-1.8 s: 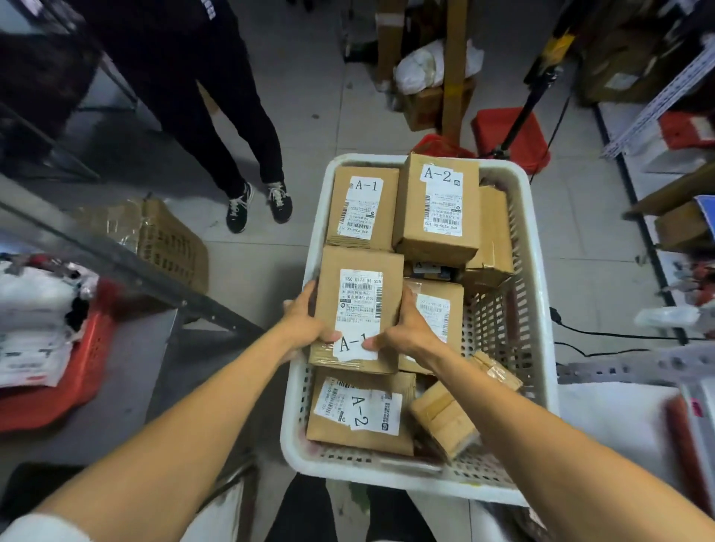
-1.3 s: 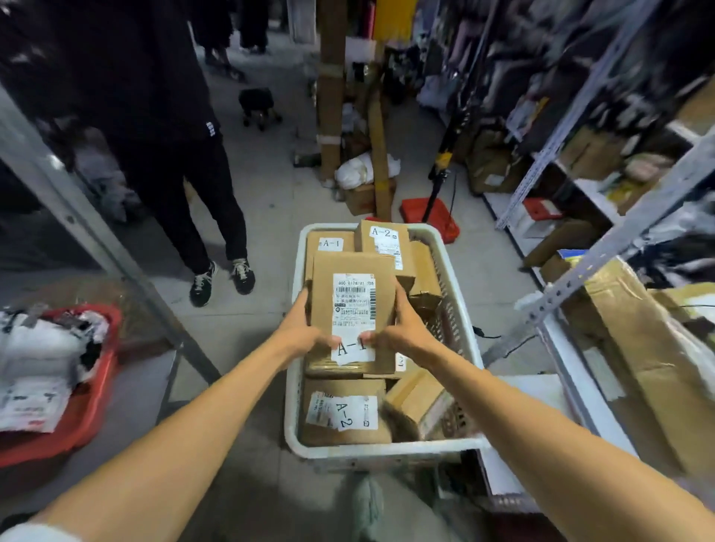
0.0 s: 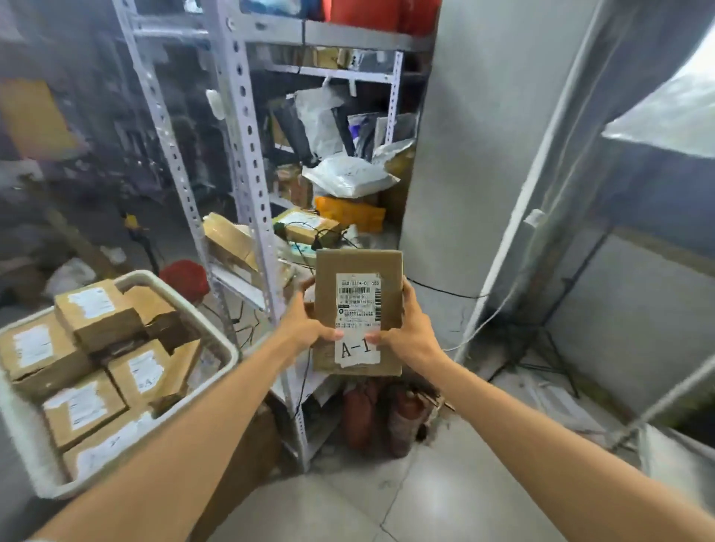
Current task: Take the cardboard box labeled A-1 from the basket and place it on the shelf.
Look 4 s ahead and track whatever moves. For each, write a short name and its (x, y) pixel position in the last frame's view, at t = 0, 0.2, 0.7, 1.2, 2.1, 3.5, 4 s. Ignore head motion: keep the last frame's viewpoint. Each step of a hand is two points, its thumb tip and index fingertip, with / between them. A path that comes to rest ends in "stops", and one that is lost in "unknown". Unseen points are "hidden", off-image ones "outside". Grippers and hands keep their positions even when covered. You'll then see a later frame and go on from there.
cardboard box labeled A-1: (359, 312) (465, 296) outside hidden hidden hidden hidden
left hand: (343, 336)/(316, 285) (446, 317)/(426, 265) (663, 319)/(685, 241) outside unknown
right hand: (366, 339)/(392, 276) (469, 329)/(507, 270) (709, 337)/outside unknown

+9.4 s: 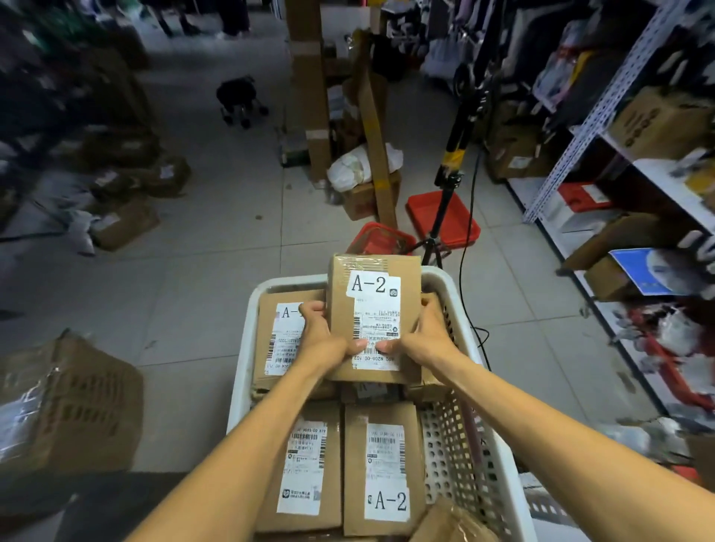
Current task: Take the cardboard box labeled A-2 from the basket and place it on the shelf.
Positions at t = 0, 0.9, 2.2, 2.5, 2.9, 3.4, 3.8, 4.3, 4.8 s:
cardboard box labeled A-2: (374, 317) outside hidden hidden hidden hidden hidden hidden hidden

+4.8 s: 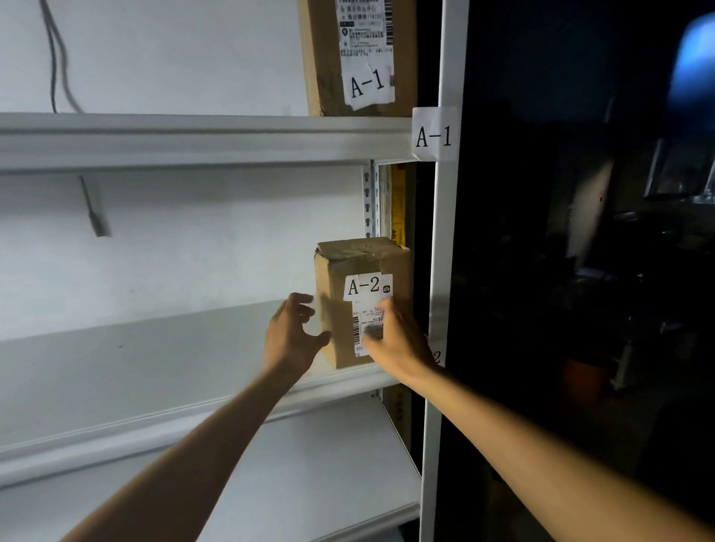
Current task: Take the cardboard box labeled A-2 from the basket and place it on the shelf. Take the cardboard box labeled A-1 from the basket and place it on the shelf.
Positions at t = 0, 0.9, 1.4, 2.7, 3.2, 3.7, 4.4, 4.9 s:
left hand: (332, 335)/(312, 301) outside unknown
right hand: (363, 333)/(380, 303) outside unknown

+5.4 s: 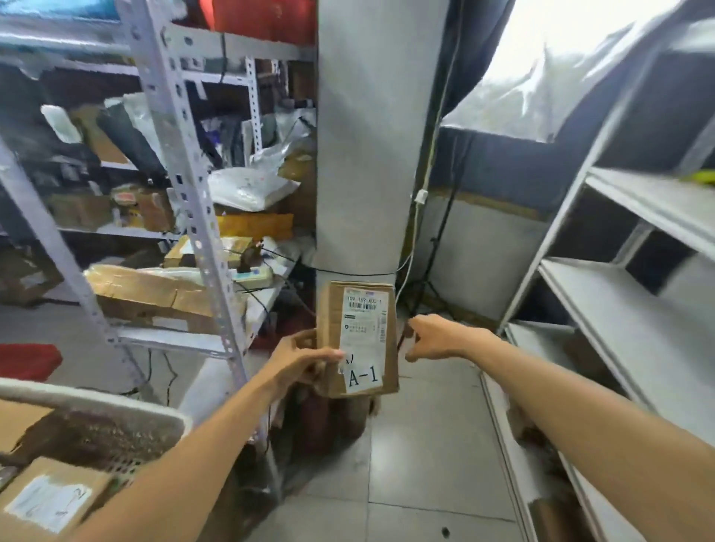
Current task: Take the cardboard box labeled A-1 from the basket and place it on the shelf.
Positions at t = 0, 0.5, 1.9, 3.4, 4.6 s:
slim cardboard box labeled A-1: (359, 339) (636, 199) hidden hidden hidden
left hand: (345, 357)/(336, 335) (616, 210)/(613, 191) unknown
right hand: (402, 358)/(410, 341) (685, 269)/(687, 251) unknown

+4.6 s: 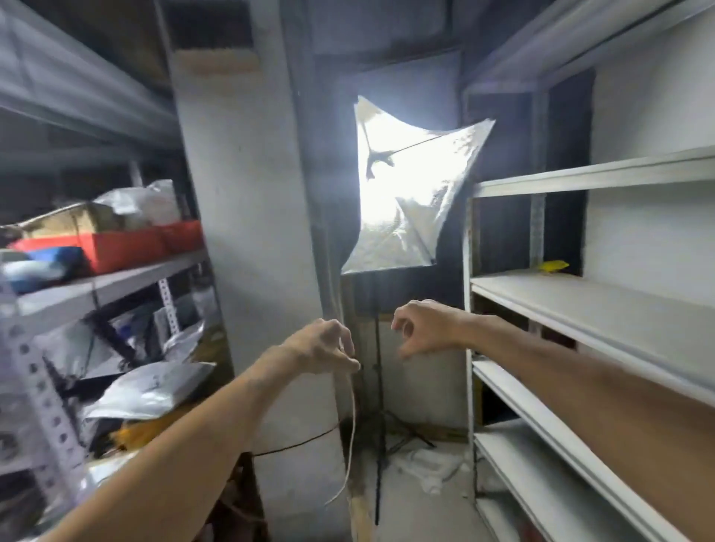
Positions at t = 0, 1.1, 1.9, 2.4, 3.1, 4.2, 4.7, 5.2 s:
left hand: (359, 367)/(352, 360) outside unknown
right hand: (395, 357)/(396, 334) outside outside outside outside outside outside outside

